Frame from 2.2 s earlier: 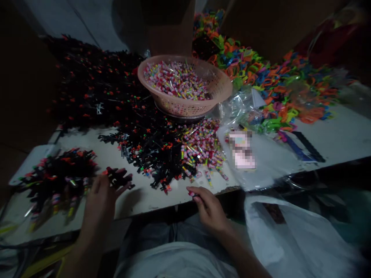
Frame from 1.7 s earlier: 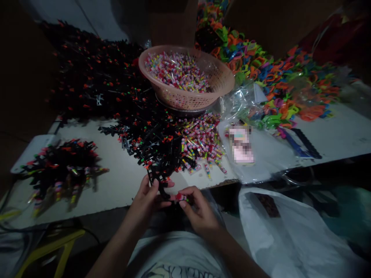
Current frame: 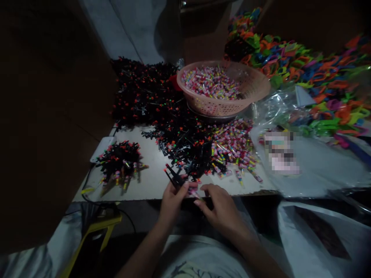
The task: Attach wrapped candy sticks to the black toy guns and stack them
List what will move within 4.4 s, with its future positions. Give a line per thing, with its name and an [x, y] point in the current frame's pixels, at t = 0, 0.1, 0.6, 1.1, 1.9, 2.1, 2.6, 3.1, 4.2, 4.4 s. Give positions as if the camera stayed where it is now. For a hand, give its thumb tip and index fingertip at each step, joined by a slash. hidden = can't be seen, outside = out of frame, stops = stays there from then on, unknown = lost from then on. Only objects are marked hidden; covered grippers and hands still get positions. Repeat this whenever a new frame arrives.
black toy gun: [176, 178] [159, 165] hidden hidden hidden hidden hidden hidden hidden hidden
wrapped candy stick: [195, 192] [166, 186] hidden hidden hidden hidden hidden hidden hidden hidden
black toy gun: hidden hidden hidden hidden [187, 170] [195, 171] [196, 181] [195, 183] [191, 180] [190, 180]
wrapped candy stick: hidden hidden hidden [240, 178] [217, 186] [218, 186] [220, 192] [219, 193] [213, 195] [213, 194]
left hand: [187, 181]/[186, 176] [165, 171]/[164, 166] [148, 161]/[136, 149] [181, 167]/[177, 158] [187, 173]/[182, 163] [197, 182]/[193, 174] [210, 188]/[204, 183] stops
right hand: [200, 198]/[203, 192] [208, 192]/[210, 181] [252, 174]/[254, 168] [236, 175]/[240, 176] [218, 189]/[216, 185] [217, 190]/[216, 186] [221, 195]/[219, 193] [222, 196]/[215, 193] [217, 199]/[213, 197] [216, 198]/[211, 196]

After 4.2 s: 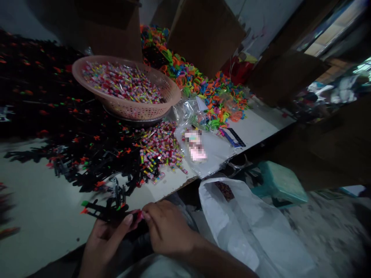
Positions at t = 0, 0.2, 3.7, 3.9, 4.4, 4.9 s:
right hand: [145, 218]/[141, 218] [144, 218]/[139, 218] [183, 165]/[184, 157] [187, 158]/[193, 149] [189, 150]/[201, 144] [189, 152]/[201, 145]

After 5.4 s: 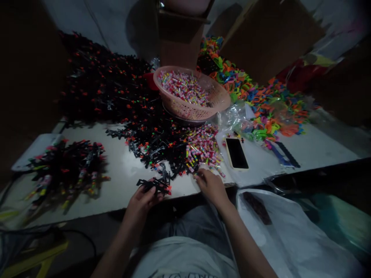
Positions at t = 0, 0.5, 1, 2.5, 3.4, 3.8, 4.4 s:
black toy gun: [154, 185] [167, 189] [161, 183] [157, 193] [117, 171] [59, 156] hidden
wrapped candy stick: [197, 177] [197, 187] [197, 185] [182, 200] [135, 191] hidden hidden
left hand: [157, 187]/[153, 179] [166, 197]/[161, 194] [169, 190]/[167, 189] [179, 201]/[171, 195] [135, 181]/[127, 178] [68, 162]/[56, 155] [169, 196]/[172, 179]
right hand: [197, 176]/[197, 174] [194, 190]/[193, 183] [199, 186]/[197, 183] [186, 205]/[185, 205] [180, 181]/[184, 171] [189, 176]/[187, 171] [196, 180]/[191, 173]

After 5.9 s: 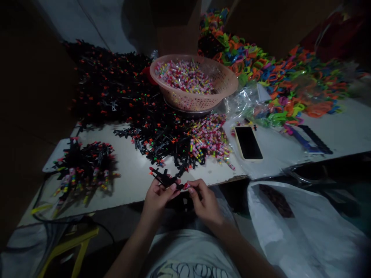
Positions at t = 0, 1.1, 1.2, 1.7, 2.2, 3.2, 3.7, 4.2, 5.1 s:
black toy gun: [166, 179] [138, 163] [107, 155] hidden hidden hidden hidden hidden hidden
wrapped candy stick: [188, 186] [153, 186] hidden hidden hidden hidden hidden hidden hidden
black toy gun: hidden hidden hidden hidden hidden [169, 169] [162, 178] [161, 201] [169, 175]
wrapped candy stick: hidden hidden hidden hidden [194, 175] [193, 169] [203, 172] [201, 183] [189, 182]
black toy gun: hidden hidden hidden hidden hidden [182, 166] [187, 171] [183, 190] hidden
left hand: [176, 185]/[169, 177] [147, 172]/[143, 169] [118, 166]/[114, 164] [121, 159]/[118, 150] [148, 160]/[148, 158] [172, 172]/[169, 169] [169, 183]/[165, 177] [157, 209]/[161, 207] [173, 176]/[167, 169]
right hand: [190, 189]/[187, 187] [186, 176]/[189, 164] [195, 167]/[196, 159] [197, 167]/[199, 169] [197, 178]/[193, 175] [196, 171]/[190, 164] [204, 171]/[198, 168] [196, 181]/[192, 181] [181, 183]/[180, 186]

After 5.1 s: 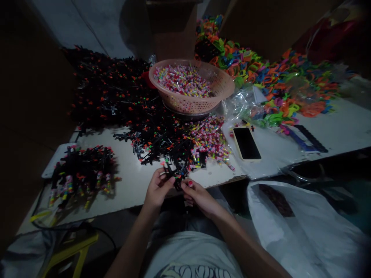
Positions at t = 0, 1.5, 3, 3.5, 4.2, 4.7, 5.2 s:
black toy gun: [170, 177] [156, 179] [119, 166] [73, 161] hidden hidden hidden
wrapped candy stick: [190, 184] [180, 189] [132, 187] hidden hidden hidden hidden
left hand: [175, 178]/[169, 171] [174, 184]/[167, 178] [129, 171]/[126, 171] [107, 165]/[71, 156] [113, 173]/[91, 154] [131, 147]/[125, 133] [138, 142]/[132, 141]
right hand: [183, 185]/[182, 188] [182, 192]/[181, 194] [169, 195]/[172, 181] [178, 193]/[176, 191] [190, 188]/[187, 187] [212, 169]/[210, 160] [210, 159]/[209, 151]

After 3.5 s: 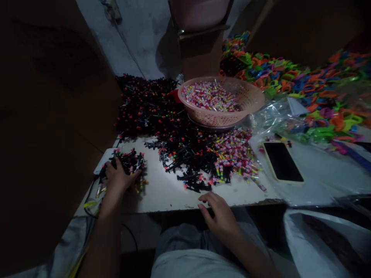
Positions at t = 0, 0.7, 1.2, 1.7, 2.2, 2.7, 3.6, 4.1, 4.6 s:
black toy gun: hidden hidden hidden [162, 147] [164, 162] [189, 188] [185, 192] stops
wrapped candy stick: hidden hidden hidden hidden [238, 182] [205, 197] [212, 203] [205, 203] [201, 206]
left hand: [140, 168]/[116, 158] [144, 176]/[129, 158] [159, 154]/[155, 141] [165, 150]/[160, 148] [169, 165]/[164, 161] [200, 194]/[190, 181] [198, 198]/[188, 186] [195, 199]/[191, 194] [197, 196]/[193, 193]
right hand: [202, 205]/[199, 202] [214, 201]/[210, 200] [239, 184]/[236, 174] [236, 174]/[235, 165] [231, 184]/[235, 186] [209, 200]/[206, 197] [216, 206]/[212, 204] [210, 207]/[203, 207] [198, 206]/[197, 205]

